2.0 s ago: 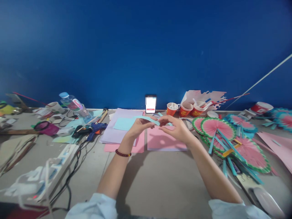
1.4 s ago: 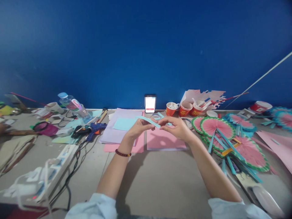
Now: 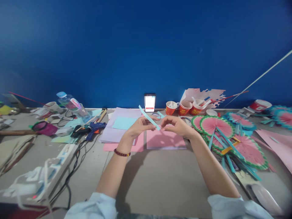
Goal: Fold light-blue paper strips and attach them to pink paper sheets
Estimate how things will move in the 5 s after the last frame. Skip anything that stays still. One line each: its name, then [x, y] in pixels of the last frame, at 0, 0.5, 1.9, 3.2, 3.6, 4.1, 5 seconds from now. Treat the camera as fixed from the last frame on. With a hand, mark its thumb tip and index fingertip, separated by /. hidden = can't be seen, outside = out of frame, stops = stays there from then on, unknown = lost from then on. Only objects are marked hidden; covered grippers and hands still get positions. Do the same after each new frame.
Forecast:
light-blue paper strip: [149, 118] [156, 126] [164, 133] [160, 147] stops
left hand: [157, 128]/[159, 120] [161, 135]/[162, 127] [153, 122]/[153, 125] [156, 162]/[157, 155] stops
right hand: [162, 129]/[162, 126] [161, 126]/[157, 127] [160, 129]/[160, 129] [155, 144]/[155, 146] stops

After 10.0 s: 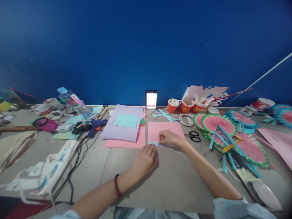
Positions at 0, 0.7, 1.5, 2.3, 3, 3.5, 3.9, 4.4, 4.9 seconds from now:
right hand: [161, 144]/[161, 142] [162, 144]/[163, 141] [162, 144]/[164, 141] [166, 144]/[168, 141] [171, 143]/[174, 141] [176, 144]/[177, 143] [173, 143]/[169, 142] [165, 155]/[157, 147] [166, 154]/[162, 145]

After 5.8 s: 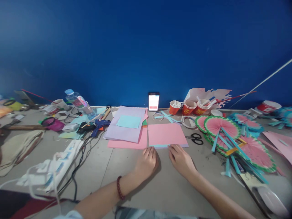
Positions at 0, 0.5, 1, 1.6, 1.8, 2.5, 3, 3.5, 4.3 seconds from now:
light-blue paper strip: [167, 117] [167, 117] [167, 117] [169, 113] [172, 125] [179, 143] [172, 149] [173, 146] [173, 146]
left hand: [155, 157]/[157, 152] [156, 156]/[156, 154] [158, 158]/[155, 160] [160, 161]/[160, 161] [159, 156]/[160, 154] [160, 155]/[158, 160] [158, 152]/[157, 157] [159, 158]/[164, 151] [159, 159]/[163, 148]
right hand: [171, 151]/[167, 148] [172, 119]/[171, 118] [168, 120]/[169, 117] [167, 118]/[169, 119] [169, 131]/[171, 131] [176, 143]/[176, 144] [182, 143]/[183, 143] [184, 143]/[184, 143] [185, 143]/[184, 143]

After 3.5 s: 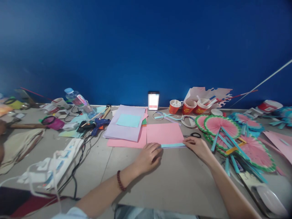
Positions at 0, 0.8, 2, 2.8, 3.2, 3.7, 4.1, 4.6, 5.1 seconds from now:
light-blue paper strip: [172, 145] [173, 146] [173, 145] [173, 145] [171, 146] [170, 148] [165, 154] [165, 155] [152, 151]
left hand: [159, 157]/[164, 150] [158, 158]/[162, 147] [158, 158]/[163, 147] [158, 158]/[163, 147] [158, 158]/[163, 147] [161, 157]/[161, 145] [162, 156]/[161, 155] [162, 154]/[161, 158] [159, 149]/[158, 154]
right hand: [184, 142]/[183, 142] [184, 142]/[184, 143] [187, 140]/[186, 141] [184, 141]/[183, 141] [176, 145]/[176, 145] [174, 148]/[174, 149] [168, 154]/[167, 153] [167, 154]/[166, 156] [170, 149]/[170, 150]

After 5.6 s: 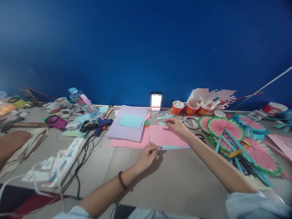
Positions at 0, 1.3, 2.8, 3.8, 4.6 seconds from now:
light-blue paper strip: [160, 148] [183, 146] stops
left hand: [160, 149]/[162, 149] [164, 160]/[169, 154] [181, 164]/[181, 151] stops
right hand: [165, 123]/[164, 123] [188, 143]/[189, 147] [188, 143]/[190, 146] [187, 143]/[189, 144] [184, 145]/[183, 145]

